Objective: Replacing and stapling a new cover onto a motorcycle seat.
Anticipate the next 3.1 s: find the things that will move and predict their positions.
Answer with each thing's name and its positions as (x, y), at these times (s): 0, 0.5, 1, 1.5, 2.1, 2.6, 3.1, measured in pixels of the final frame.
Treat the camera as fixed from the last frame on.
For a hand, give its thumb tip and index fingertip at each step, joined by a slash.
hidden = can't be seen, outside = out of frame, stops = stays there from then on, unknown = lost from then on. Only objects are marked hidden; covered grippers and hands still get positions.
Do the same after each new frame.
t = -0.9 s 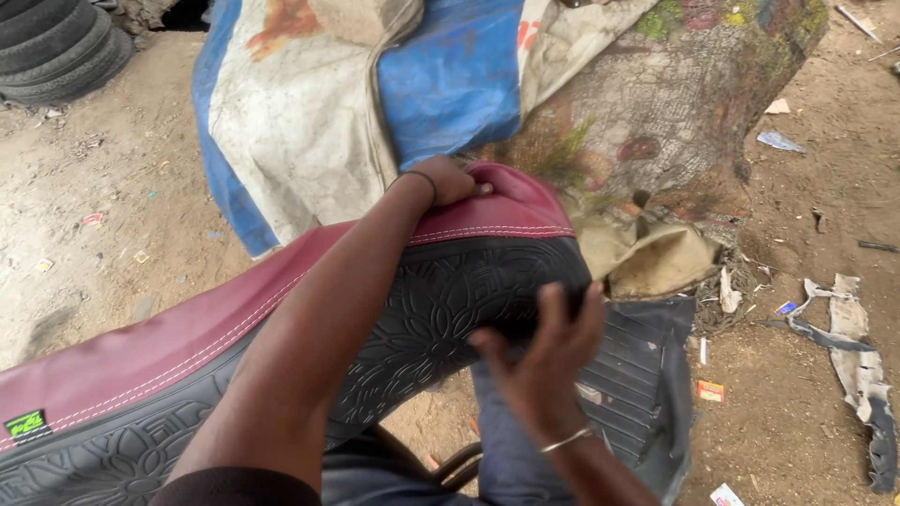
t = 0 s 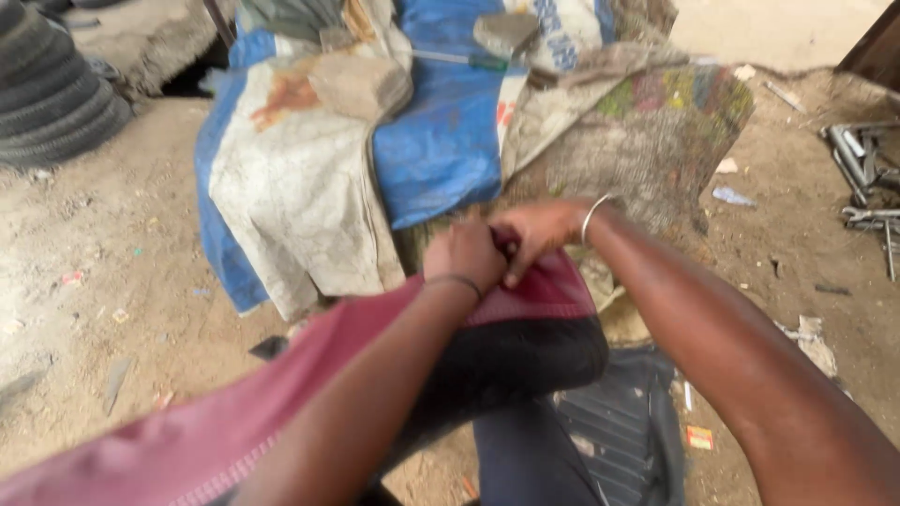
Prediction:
motorcycle seat with maroon and black cover: (330, 394) (318, 399) (317, 400) (313, 387) (340, 389) (433, 503) (457, 449)
left hand: (508, 247)/(489, 246) (506, 287)/(498, 258) (525, 281)/(514, 269) (514, 254)/(510, 252) (533, 260)/(519, 252) (609, 386)/(588, 367) outside/(646, 491)
right hand: (508, 284)/(484, 244) (524, 281)/(536, 270) (552, 280)/(567, 266) (558, 277)/(552, 271) (554, 260)/(575, 261) (623, 376)/(617, 378) (664, 503)/(659, 483)

